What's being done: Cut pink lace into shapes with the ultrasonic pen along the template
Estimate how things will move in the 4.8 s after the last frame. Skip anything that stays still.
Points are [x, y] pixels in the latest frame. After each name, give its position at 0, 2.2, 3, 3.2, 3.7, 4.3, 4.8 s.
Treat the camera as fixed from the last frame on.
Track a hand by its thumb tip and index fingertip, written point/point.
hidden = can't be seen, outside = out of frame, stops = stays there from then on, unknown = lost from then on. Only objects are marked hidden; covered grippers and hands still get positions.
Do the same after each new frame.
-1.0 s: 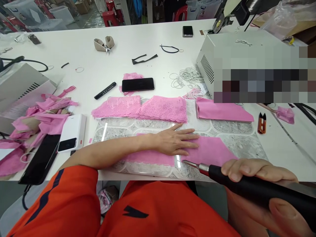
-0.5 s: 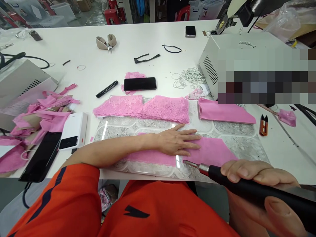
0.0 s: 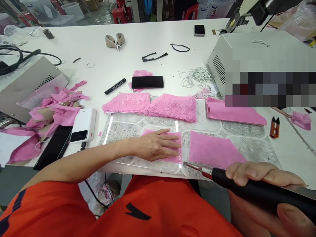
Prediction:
black ultrasonic pen: [254, 188] [167, 163] [137, 161] [133, 162] [178, 138] [177, 131] [170, 137]
left hand: [169, 157]/[177, 158] [133, 151]/[140, 145] [132, 153]/[140, 148] [132, 153]/[139, 148] [129, 154]/[137, 150] [129, 155]/[137, 154] [125, 160]/[134, 158]
right hand: [285, 206]/[268, 184] [182, 169]/[180, 155] [139, 163]/[139, 150] [132, 162]/[135, 153] [177, 135]/[174, 126] [169, 128]/[169, 122] [170, 134]/[166, 125]

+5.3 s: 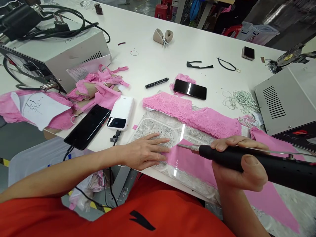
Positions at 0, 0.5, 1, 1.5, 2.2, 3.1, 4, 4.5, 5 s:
black ultrasonic pen: [249, 163] [241, 161] [233, 161] [226, 165] [280, 169] [295, 171] outside outside outside
left hand: [158, 163]/[166, 163] [156, 164]/[165, 165] [154, 165]/[164, 165] [153, 167]/[159, 167] [156, 160]/[164, 160] [171, 155]/[182, 151] [170, 152]/[182, 150] stops
right hand: [243, 157]/[241, 147] [241, 158]/[240, 149] [232, 157]/[231, 150] [224, 163]/[222, 151] [280, 163]/[278, 154] [274, 157]/[269, 153] [307, 173]/[301, 166] outside outside

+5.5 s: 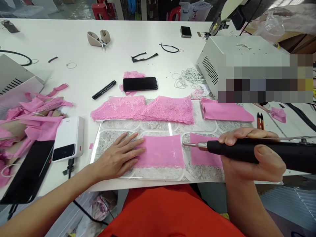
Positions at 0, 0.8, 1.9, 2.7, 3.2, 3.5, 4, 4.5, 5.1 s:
black ultrasonic pen: [252, 150] [255, 151] [283, 149] [286, 145] [283, 144] [281, 144] [282, 149] [279, 151] [286, 157]
left hand: [135, 158]/[147, 149] [135, 157]/[148, 149] [134, 157]/[147, 149] [199, 177]/[201, 158] [199, 176]/[204, 158] [199, 177]/[204, 158] [201, 191]/[204, 171] [203, 194]/[206, 174] [202, 198]/[206, 180]
right hand: [256, 149]/[251, 139] [257, 148]/[251, 140] [283, 145]/[278, 137] [266, 137]/[267, 129] [263, 136]/[266, 129] [263, 136]/[265, 128] [275, 143]/[271, 135] [272, 143]/[269, 138] [285, 153]/[277, 143]

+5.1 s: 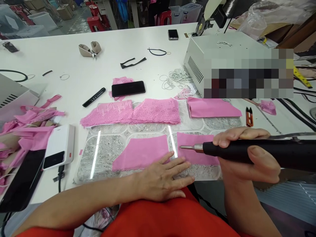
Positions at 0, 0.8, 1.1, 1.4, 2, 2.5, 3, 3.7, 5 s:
black ultrasonic pen: [249, 151] [255, 160] [256, 159] [286, 154] [285, 147] [310, 150] [311, 154] outside [315, 154]
left hand: [186, 198]/[192, 179] [187, 199]/[193, 180] [188, 199]/[194, 180] [186, 182]/[193, 169] [181, 153]/[184, 141] [181, 152]/[184, 142] [183, 155]/[188, 143] [182, 154]/[188, 144] [206, 157]/[209, 145]
right hand: [247, 147]/[242, 138] [246, 158]/[240, 147] [244, 157]/[238, 149] [290, 154]/[288, 144] [266, 138]/[262, 134] [311, 144]/[307, 140] [300, 148]/[295, 142] outside/[313, 145] [308, 150]/[306, 142]

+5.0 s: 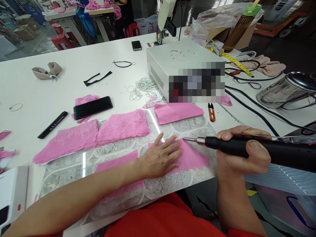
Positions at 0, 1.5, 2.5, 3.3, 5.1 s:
black ultrasonic pen: [252, 148] [270, 157] [285, 165] [308, 177] [241, 176]
pink lace-and-fabric panel: [184, 157] [184, 157] [184, 157] [184, 157] [130, 176]
left hand: [179, 166]/[182, 151] [179, 165]/[183, 152] [180, 164]/[183, 151] [179, 163]/[183, 151] [105, 179]/[110, 180]
right hand: [247, 145]/[244, 138] [264, 155]/[261, 146] [278, 162]/[278, 153] [310, 179]/[306, 168] [189, 189]/[186, 183]

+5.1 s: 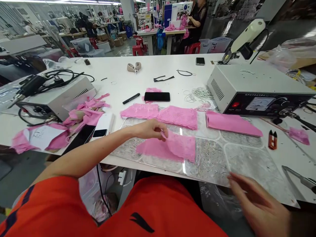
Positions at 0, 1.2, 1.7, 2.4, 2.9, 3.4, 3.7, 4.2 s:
pink lace-and-fabric panel: [156, 149] [163, 142] [141, 105] [133, 107] stops
pink lace-and-fabric panel: [179, 145] [159, 137] [139, 101] [134, 106] stops
sheer pink lace piece: hidden hidden hidden [172, 116] [170, 116] [156, 147] stops
left hand: [163, 137]/[167, 139] [140, 135]/[141, 137] [127, 105]/[126, 108] [160, 115]/[160, 120] [155, 117]/[155, 121] [148, 128]/[149, 130] [159, 122]/[158, 124] [163, 124]/[162, 120]
right hand: [230, 179]/[229, 173] [180, 144]/[181, 149] [156, 105]/[155, 108] [180, 120]/[179, 119] [184, 122]/[180, 120] [174, 127]/[169, 126] [173, 122]/[171, 124] [173, 118]/[175, 122]

